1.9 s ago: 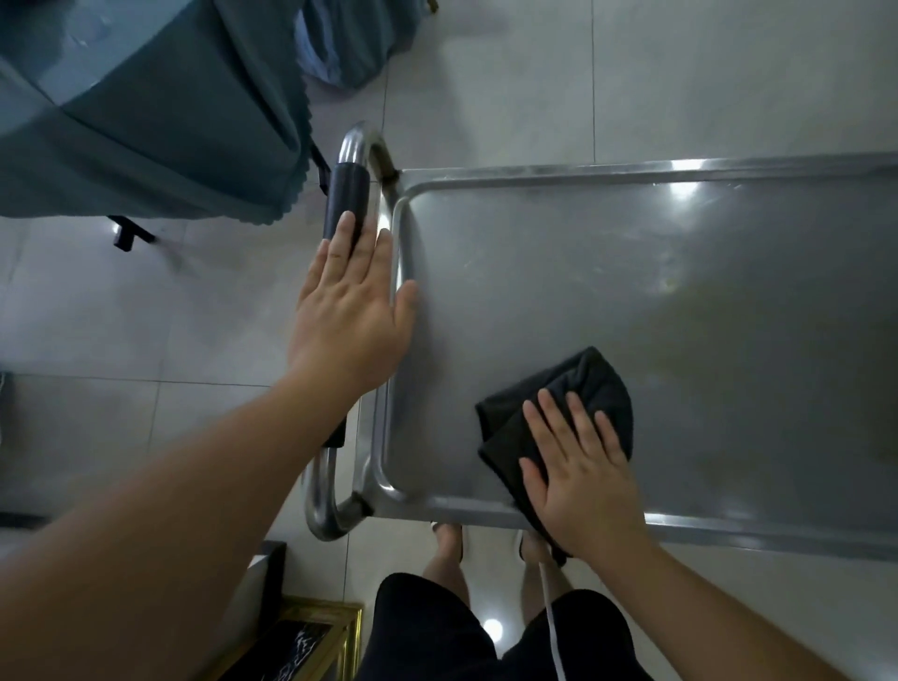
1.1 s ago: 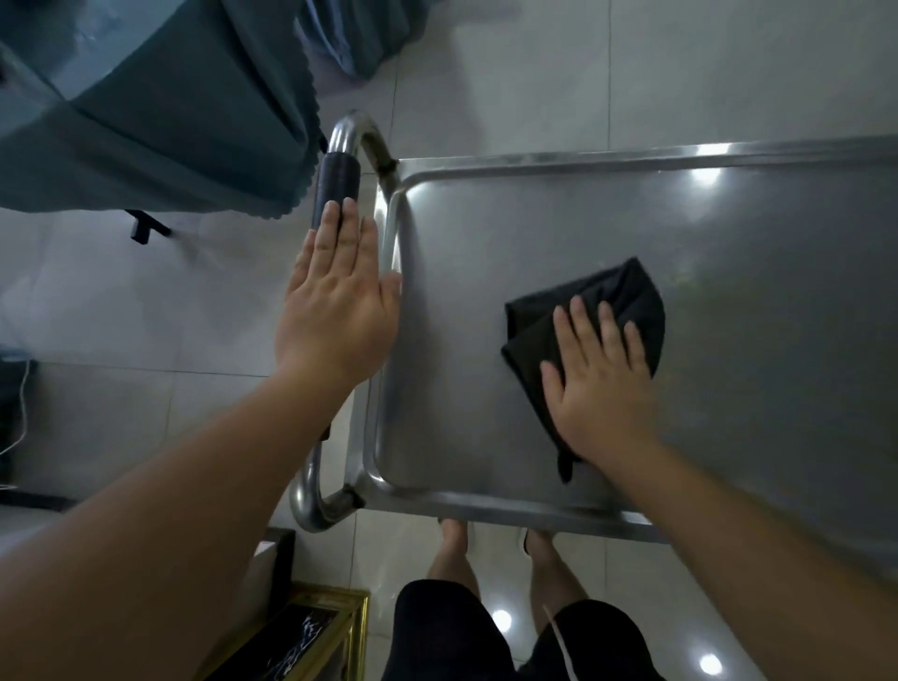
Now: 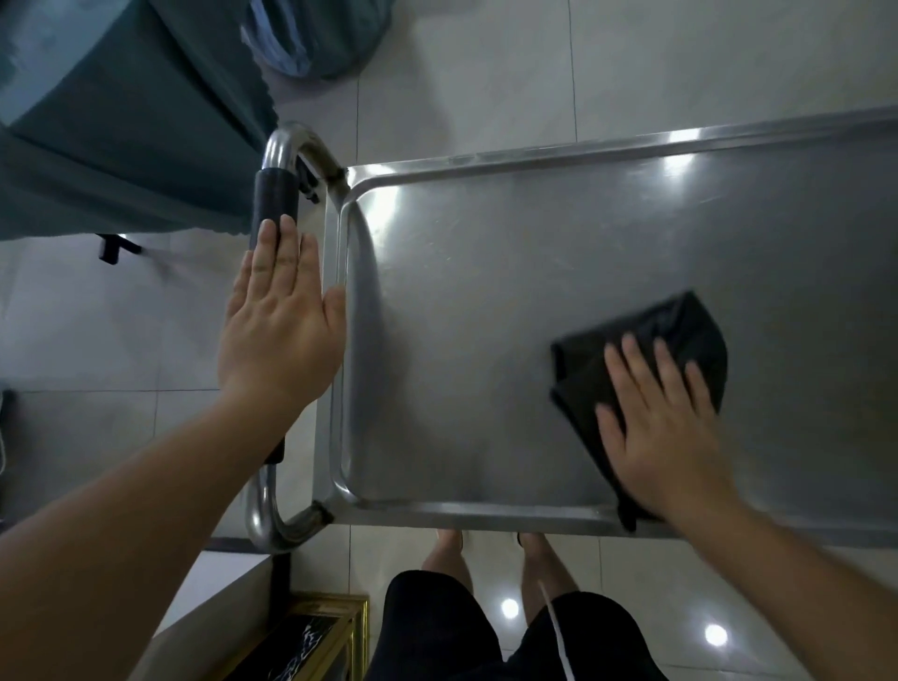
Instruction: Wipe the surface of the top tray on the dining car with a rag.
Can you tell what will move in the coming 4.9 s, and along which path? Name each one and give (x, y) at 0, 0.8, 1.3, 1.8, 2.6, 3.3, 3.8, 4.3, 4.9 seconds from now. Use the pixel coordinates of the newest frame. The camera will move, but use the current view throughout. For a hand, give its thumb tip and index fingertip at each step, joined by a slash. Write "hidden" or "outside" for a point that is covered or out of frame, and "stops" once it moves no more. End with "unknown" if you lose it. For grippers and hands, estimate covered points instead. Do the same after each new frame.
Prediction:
dark grey rag: (641, 393) (695, 199) (652, 462) (376, 450) (354, 404) (555, 273) (556, 244) (489, 202) (649, 171)
right hand: (606, 405)/(621, 351) (657, 206)/(678, 165) (608, 477)/(643, 426) (354, 488)/(356, 431) (312, 432)/(326, 382) (507, 270)/(558, 242) (527, 268)/(533, 216) (444, 199)/(490, 161) (597, 160)/(645, 130)

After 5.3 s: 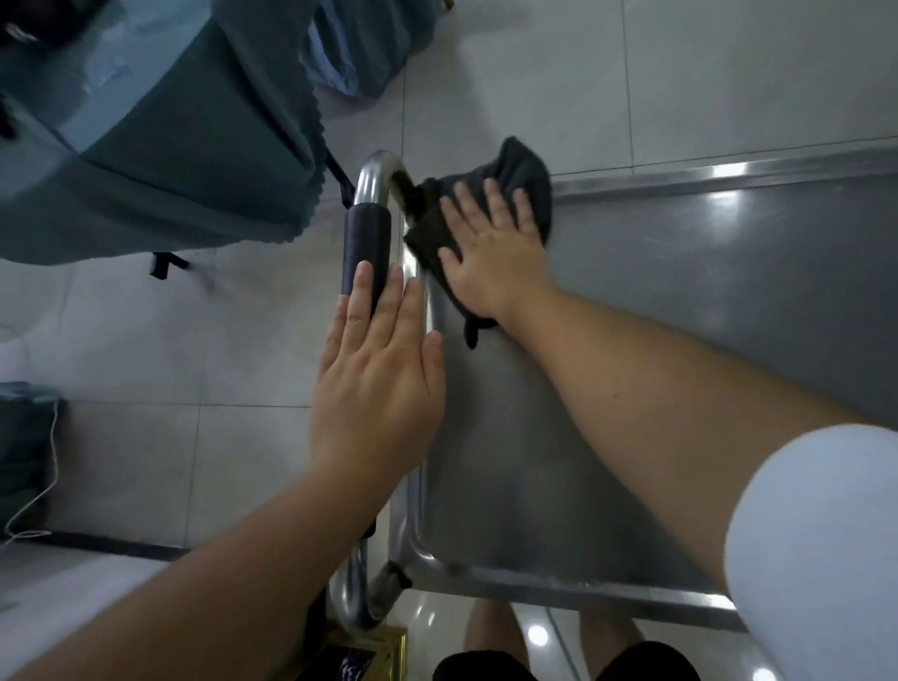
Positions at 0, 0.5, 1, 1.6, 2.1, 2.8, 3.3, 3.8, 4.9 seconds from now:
dark grey rag: (478, 229) (476, 446) (631, 510) (793, 531) outside (848, 462) outside (857, 339) outside
left hand: (429, 324)/(405, 273) (436, 329)/(411, 273) (493, 396)/(503, 340) (696, 456)/(673, 403) (804, 437)/(769, 378) (742, 397)/(703, 344) (741, 399)/(697, 344) (733, 400)/(693, 346) (735, 405)/(695, 349)
right hand: (444, 245)/(453, 198) (446, 486)/(440, 424) (596, 557)/(597, 488) (732, 553)/(771, 482) outside (800, 494)/(802, 417) outside (834, 388)/(801, 324) outside

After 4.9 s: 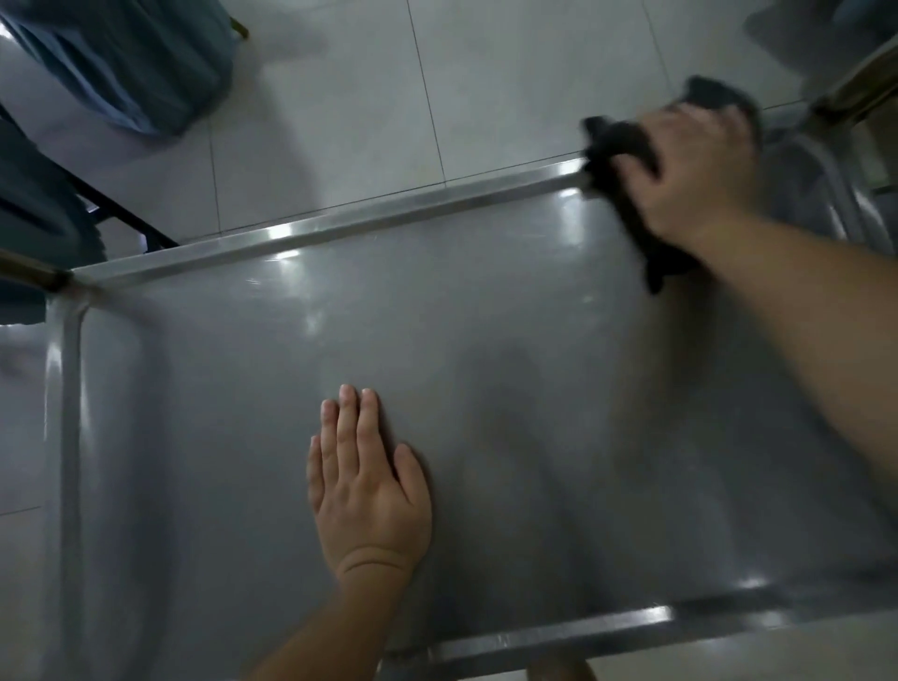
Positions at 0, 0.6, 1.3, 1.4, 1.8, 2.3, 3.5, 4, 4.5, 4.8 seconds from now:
dark grey rag: (671, 166) (363, 276) (779, 197) (802, 262) (883, 531) (682, 181) (555, 216) (534, 533) (429, 263) (411, 285)
left hand: (394, 449)/(359, 396) (398, 447)/(357, 394) (401, 446)/(356, 392) (401, 447)/(355, 392) (404, 450)/(359, 394) (404, 447)/(359, 390) (400, 445)/(357, 391) (395, 442)/(357, 390) (292, 470)/(269, 411) (293, 470)/(268, 410)
right hand: (625, 162)/(644, 137) (340, 323)/(331, 260) (734, 204)/(770, 146) (756, 267)/(794, 210) (825, 540)/(875, 479) (638, 180)/(676, 119) (509, 226)/(540, 165) (501, 585)/(508, 503) (382, 277)/(413, 216) (368, 306)/(405, 255)

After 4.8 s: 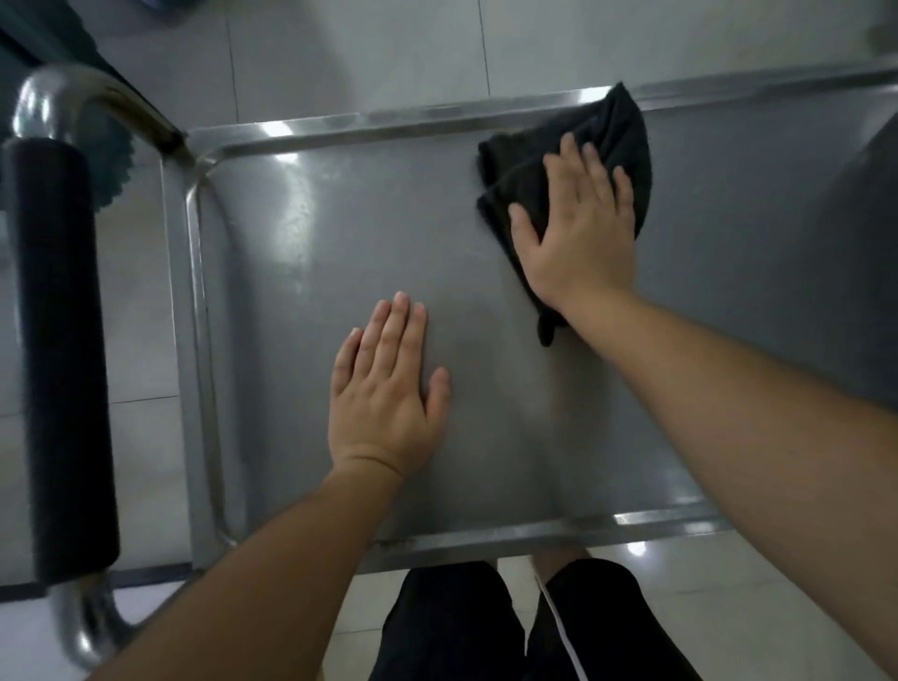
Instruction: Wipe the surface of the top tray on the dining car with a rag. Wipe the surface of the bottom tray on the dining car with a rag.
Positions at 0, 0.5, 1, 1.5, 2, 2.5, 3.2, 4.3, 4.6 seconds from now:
dark grey rag: (565, 190) (550, 478) (563, 521) outside outside outside (413, 528) (511, 419) (487, 394)
left hand: (432, 366)/(406, 306) (433, 366)/(410, 307) (470, 446)/(439, 391) outside/(523, 617) outside outside (327, 563)/(306, 534) (294, 486)/(294, 480) (293, 490)/(288, 479)
right hand: (522, 207)/(557, 158) (513, 559)/(536, 458) (572, 577)/(539, 524) outside outside outside (413, 530)/(399, 506) (497, 418)/(517, 388) (458, 388)/(500, 364)

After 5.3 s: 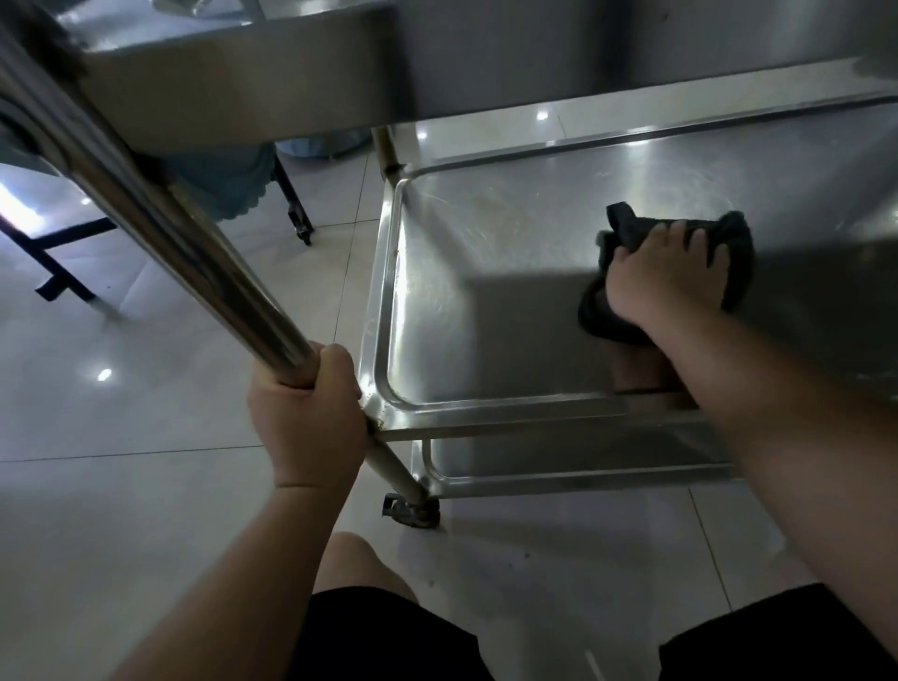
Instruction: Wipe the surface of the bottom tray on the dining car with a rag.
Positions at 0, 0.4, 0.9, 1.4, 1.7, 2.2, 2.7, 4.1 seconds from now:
dark grey rag: (665, 274) (398, 305) (393, 278) (420, 377) (501, 371) (712, 354) outside outside
left hand: (333, 364)/(328, 387) (332, 356)/(329, 379) (334, 359)/(329, 378) (329, 360)/(329, 374) (347, 381)/(293, 386) (627, 361)/(603, 326) (783, 348)/(743, 312) (802, 349)/(735, 295)
right hand: (626, 248)/(665, 232) (347, 299)/(369, 259) (356, 270)/(362, 242) (366, 396)/(371, 337) (462, 387)/(459, 332) (672, 346)/(674, 291) outside outside

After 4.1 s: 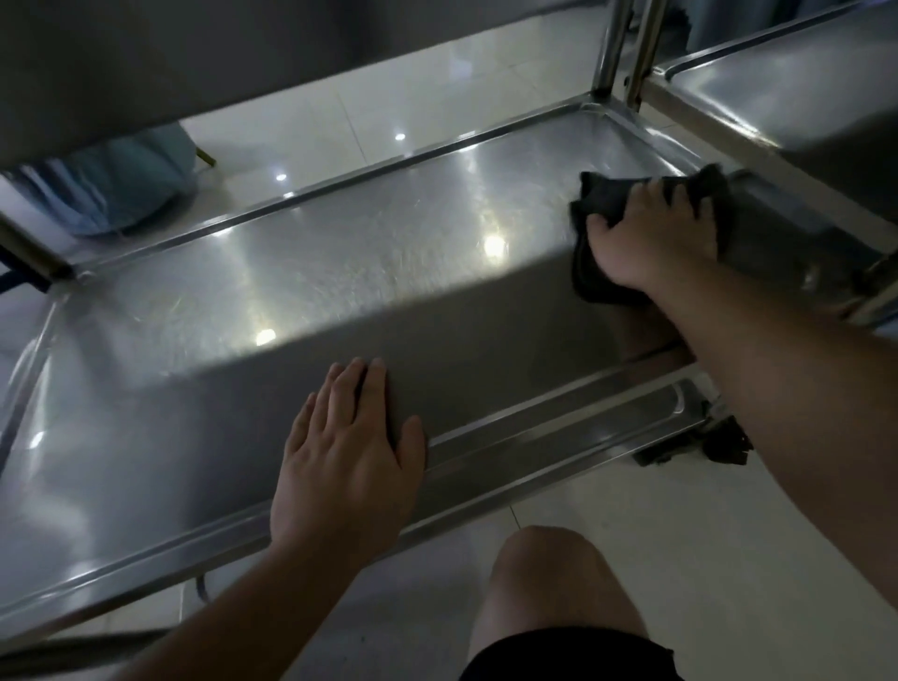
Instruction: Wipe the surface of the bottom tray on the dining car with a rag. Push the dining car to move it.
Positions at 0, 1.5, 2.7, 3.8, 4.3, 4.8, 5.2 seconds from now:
dark grey rag: (645, 233) (467, 316) (213, 504) hidden hidden hidden hidden
left hand: (413, 414)/(374, 359) (124, 486)/(116, 464) (98, 485)/(114, 466) unknown
right hand: (592, 215)/(643, 188) (413, 307)/(489, 274) (135, 594)/(193, 457) unknown

